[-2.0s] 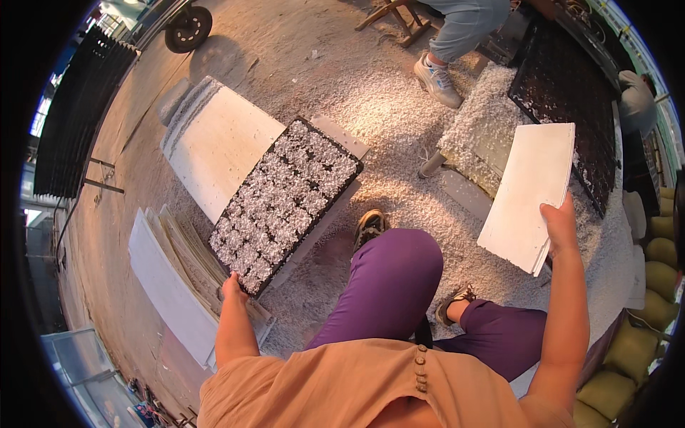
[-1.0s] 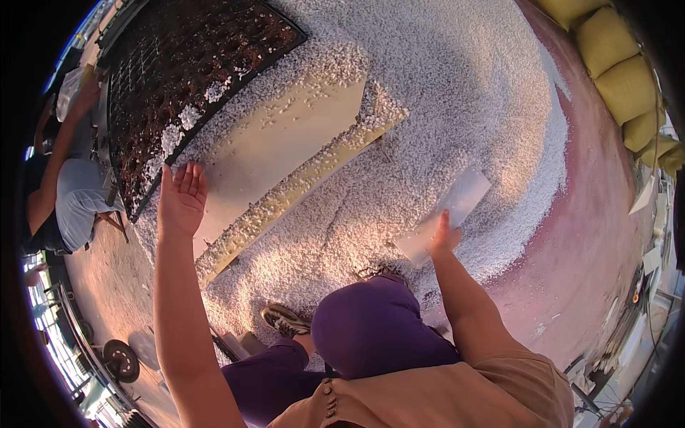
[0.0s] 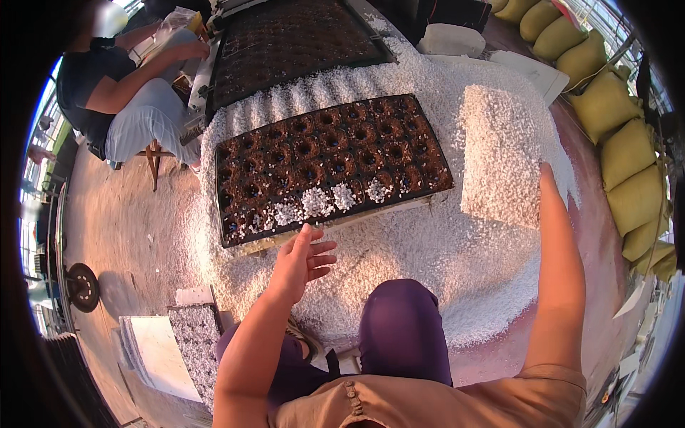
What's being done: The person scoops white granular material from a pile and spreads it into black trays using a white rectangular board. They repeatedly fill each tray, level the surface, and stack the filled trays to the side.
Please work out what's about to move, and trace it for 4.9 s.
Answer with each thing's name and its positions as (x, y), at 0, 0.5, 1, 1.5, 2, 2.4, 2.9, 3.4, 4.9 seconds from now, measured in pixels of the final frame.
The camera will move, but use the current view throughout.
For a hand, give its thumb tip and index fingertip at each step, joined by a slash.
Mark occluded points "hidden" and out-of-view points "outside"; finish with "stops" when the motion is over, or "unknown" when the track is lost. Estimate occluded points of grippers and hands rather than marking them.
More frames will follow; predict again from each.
white rectangular board: (501, 156) (383, 77) (316, 99) (171, 247) (386, 151) (518, 149) (468, 151) (217, 341) (486, 240)
black seedling tray: (326, 163) (329, 175) (337, 162) (340, 161) (332, 171) (347, 166) (323, 193) (221, 402) (227, 395)
left hand: (302, 226)/(314, 231) (237, 233)/(241, 232) (265, 236)/(270, 227) (245, 232)/(242, 221) (254, 223)/(256, 222) (234, 204)/(236, 199) (229, 213)/(230, 221) outside outside
right hand: (528, 153)/(524, 153) (408, 73)/(424, 60) (355, 142)/(356, 127) (231, 258)/(223, 242) (401, 144)/(404, 139) (532, 144)/(526, 145) (485, 158)/(479, 153) (225, 341)/(223, 325) (507, 267)/(510, 253)

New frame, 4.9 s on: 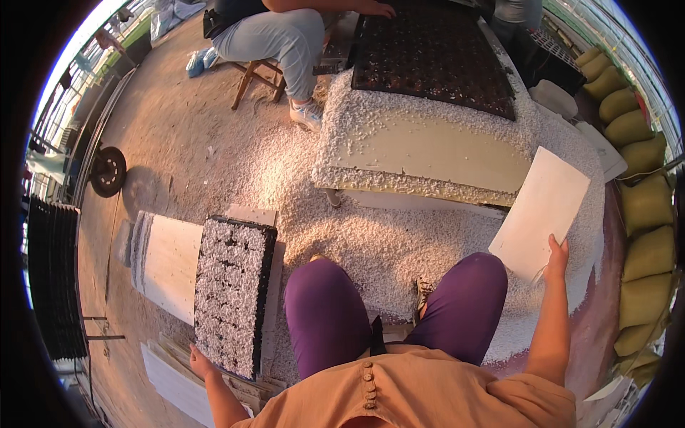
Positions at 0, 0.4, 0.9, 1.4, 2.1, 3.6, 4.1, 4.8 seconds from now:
white rectangular board: (539, 212) (495, 345) hidden hidden (520, 116) (427, 125) (573, 184) (517, 157)
black seedling tray: (433, 73) (433, 73) (429, 73) (431, 113) (421, 135) (469, 142) (439, 143) (398, 159)
left hand: (194, 342)/(200, 345) (318, 150)/(314, 140) (415, 82)/(418, 94) (424, 132)/(420, 146) (340, 149)/(339, 144) (365, 151)/(358, 149) (343, 145)/(344, 142) (302, 149)/(301, 157)
right hand: (552, 238)/(554, 231) (494, 353)/(483, 359) (504, 278)/(498, 278) (525, 292)/(518, 286) (544, 120)/(554, 114) (442, 117)/(444, 116) (583, 178)/(581, 179) (532, 164)/(524, 161)

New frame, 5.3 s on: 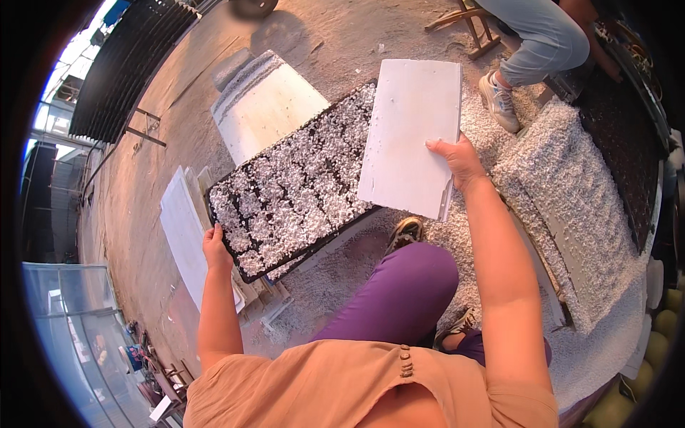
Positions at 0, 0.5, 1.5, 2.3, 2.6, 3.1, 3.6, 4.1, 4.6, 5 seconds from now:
white rectangular board: (412, 137) (539, 154) (598, 320) hidden hidden (599, 331) (659, 239) (655, 260) (591, 116) (614, 139)
black seedling tray: (305, 184) (319, 187) (407, 121) stops
black seedling tray: (621, 144) (621, 144) (621, 144) (632, 163) (629, 167) (630, 202) (604, 185) (612, 201) (620, 190) (623, 212)
left hand: (219, 222)/(222, 226) (238, 241)/(239, 235) (231, 180)/(235, 185) (612, 146)/(607, 153) (608, 146)/(605, 152) (602, 197)/(593, 207) (548, 120)/(542, 119) (553, 141)/(550, 143) (561, 131)/(559, 130) (547, 130)/(540, 130)
right hand: (433, 143)/(436, 133) (557, 160)/(557, 148) (593, 342)/(598, 339) (534, 342)/(527, 339) (540, 344)/(537, 340) (591, 357)/(590, 352) (670, 258)/(673, 262) (653, 270)/(657, 265) (572, 107)/(579, 97) (619, 156)/(620, 151)

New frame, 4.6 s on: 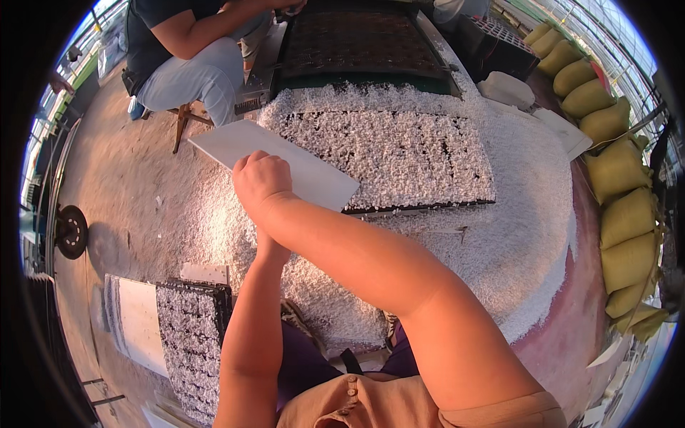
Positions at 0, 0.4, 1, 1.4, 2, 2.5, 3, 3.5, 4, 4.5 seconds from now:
white rectangular board: (284, 160) (311, 160) (513, 182) (493, 174) (361, 233) (220, 332) (382, 214) (493, 229) (506, 264) (496, 298)
black seedling tray: (385, 158) (413, 164) (385, 165) (380, 163) (243, 309) (219, 401) (225, 367) (216, 364) (196, 364) (196, 364)
left hand: (279, 202)/(284, 194) (275, 208)/(276, 206) (284, 204)/(282, 199) (284, 153)/(284, 159) (180, 341)/(185, 345) outside outside (214, 427)/(218, 418) (169, 350)/(157, 339) (322, 129)/(325, 136)
right hand: (258, 185)/(258, 164) (327, 171)/(331, 154) (529, 178)/(528, 176) (512, 180)/(503, 180) (385, 245)/(382, 223) (228, 327)/(228, 314) (396, 211)/(392, 192) (507, 236)/(510, 217) (513, 283)/(508, 281) (502, 301)/(498, 312)

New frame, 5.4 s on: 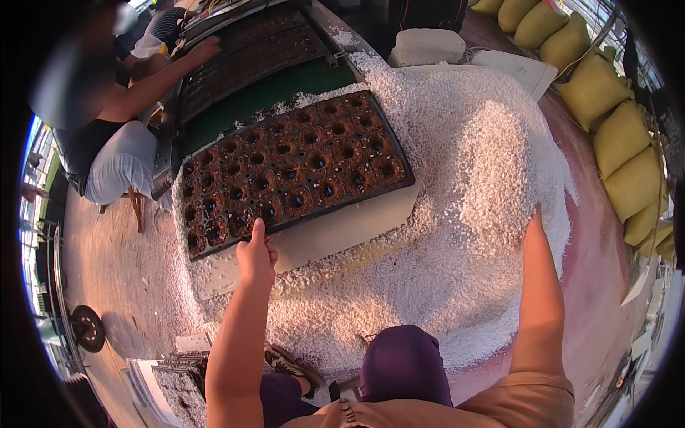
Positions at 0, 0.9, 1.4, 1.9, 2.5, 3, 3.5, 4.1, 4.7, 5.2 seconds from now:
white rectangular board: (497, 180) (422, 132) (200, 229) (200, 243) (484, 150) (229, 227) (477, 174) (394, 206) (189, 388) (286, 245)
black seedling tray: (291, 166) (298, 204) (292, 209) (322, 190) (303, 195) (325, 190) (302, 202) (251, 291) outside (232, 414)
left hand: (255, 215)/(263, 235) (223, 275)/(222, 268) (219, 282)/(220, 273) (214, 277)/(215, 268) (213, 268)/(218, 259) (193, 272)/(215, 259) (198, 226)/(208, 225) (183, 311)/(184, 313) outside outside
right hand: (530, 190)/(519, 189) (431, 133)/(431, 113) (199, 252)/(195, 232) (205, 243)/(216, 221) (490, 140)/(493, 136) (242, 211)/(252, 202) (493, 173)/(486, 173) (407, 221)/(407, 203) (192, 383)/(189, 370) (292, 239)/(293, 221)

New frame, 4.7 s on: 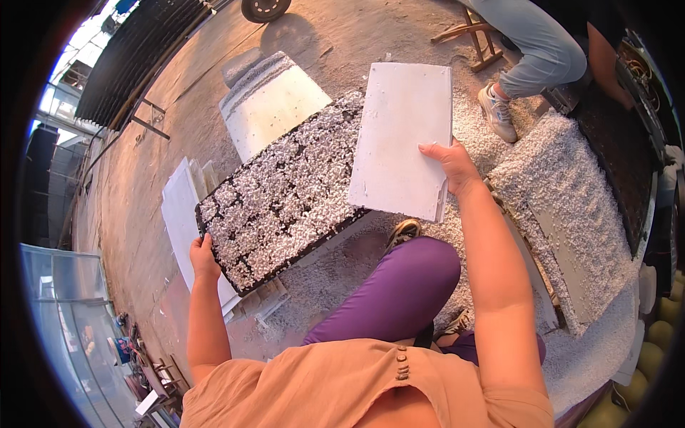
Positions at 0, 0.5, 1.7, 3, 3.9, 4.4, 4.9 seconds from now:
white rectangular board: (402, 139) (570, 214) (494, 380) hidden (651, 227) (623, 177) (542, 140)
black seedling tray: (294, 193) (310, 182) (362, 135) stops
black seedling tray: (619, 155) (619, 155) (619, 155) (602, 184) (579, 193) (581, 191) (586, 196)
left hand: (207, 232)/(210, 233) (218, 224)/(222, 225) (502, 144)/(510, 128) (588, 185)/(584, 195) (521, 142)/(517, 138) (520, 148)/(520, 144) (517, 144)/(516, 132)
right hand: (428, 147)/(429, 136) (583, 223)/(585, 216) (490, 390)/(482, 386) (522, 376)/(514, 373) (661, 245)/(663, 252) (614, 217)/(618, 212) (542, 168)/(550, 155)

